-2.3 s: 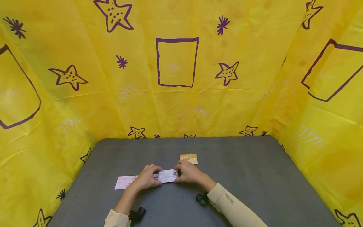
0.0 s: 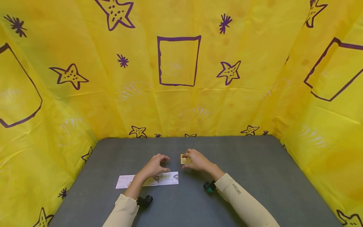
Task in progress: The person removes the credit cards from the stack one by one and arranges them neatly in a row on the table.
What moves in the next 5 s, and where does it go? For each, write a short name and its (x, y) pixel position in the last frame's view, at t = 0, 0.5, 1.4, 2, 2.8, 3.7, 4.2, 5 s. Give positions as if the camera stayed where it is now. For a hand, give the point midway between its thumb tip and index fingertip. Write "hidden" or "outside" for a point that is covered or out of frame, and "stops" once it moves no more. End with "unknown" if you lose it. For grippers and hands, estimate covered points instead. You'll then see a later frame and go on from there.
left hand: (167, 167) (175, 159) (184, 158) (184, 160) (184, 160) (184, 158) stops
right hand: (180, 164) (185, 159) (190, 158) stops

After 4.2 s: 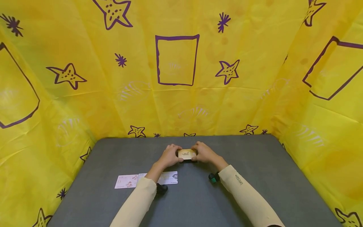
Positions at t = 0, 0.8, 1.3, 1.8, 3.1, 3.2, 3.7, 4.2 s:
gold card: (187, 154) (187, 156) (187, 158) (186, 161) (187, 170) (187, 171) (187, 173) (187, 175)
left hand: (181, 156) (180, 158) (179, 161) (179, 163) (179, 173) (179, 174) (179, 177) (178, 178)
right hand: (189, 156) (189, 158) (189, 160) (189, 162) (190, 172) (190, 173) (190, 176) (189, 177)

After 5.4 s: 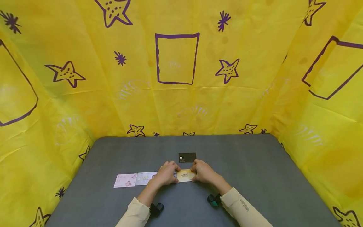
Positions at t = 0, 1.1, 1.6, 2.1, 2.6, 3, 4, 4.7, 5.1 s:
left hand: (177, 179) (178, 178) (178, 178) (178, 177) (177, 168) (180, 160) (181, 159) stops
right hand: (189, 179) (190, 179) (189, 178) (189, 177) (190, 167) (190, 160) (190, 159) stops

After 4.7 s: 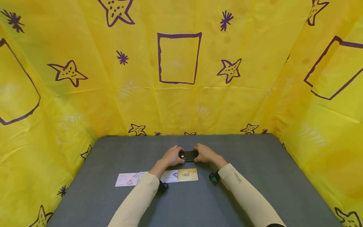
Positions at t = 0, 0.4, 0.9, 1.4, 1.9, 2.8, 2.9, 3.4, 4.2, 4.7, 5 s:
black chip card: (189, 156) (189, 154) (189, 154) (189, 152) (191, 154) (195, 156) (196, 157) (198, 160) (202, 165) (204, 169) (206, 171)
left hand: (183, 157) (182, 157) (183, 156) (183, 154) (184, 156) (188, 159) (188, 159) (190, 163) (194, 168) (196, 173) (198, 174)
right hand: (191, 157) (191, 156) (191, 155) (192, 153) (194, 155) (198, 158) (199, 158) (201, 162) (206, 166) (208, 171) (210, 172)

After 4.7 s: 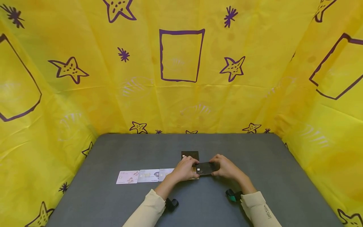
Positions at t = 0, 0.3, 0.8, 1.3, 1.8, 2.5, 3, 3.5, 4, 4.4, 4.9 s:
left hand: (197, 172) (199, 173) (200, 174) (199, 175) (200, 175) (187, 159) (185, 157) stops
right hand: (209, 170) (211, 172) (212, 173) (211, 174) (210, 173) (205, 160) (195, 156) (191, 159) stops

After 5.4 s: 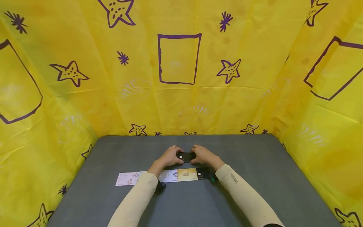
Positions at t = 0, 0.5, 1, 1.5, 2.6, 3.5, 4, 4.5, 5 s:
black chip card: (187, 157) (187, 156) (188, 157) (189, 155) (197, 153) (206, 156) (209, 158) (214, 161) (220, 164)
left hand: (181, 159) (181, 158) (181, 159) (183, 157) (190, 155) (199, 158) (202, 160) (208, 164) (214, 166)
right hand: (188, 159) (189, 159) (189, 159) (191, 157) (199, 154) (208, 157) (212, 159) (218, 163) (223, 166)

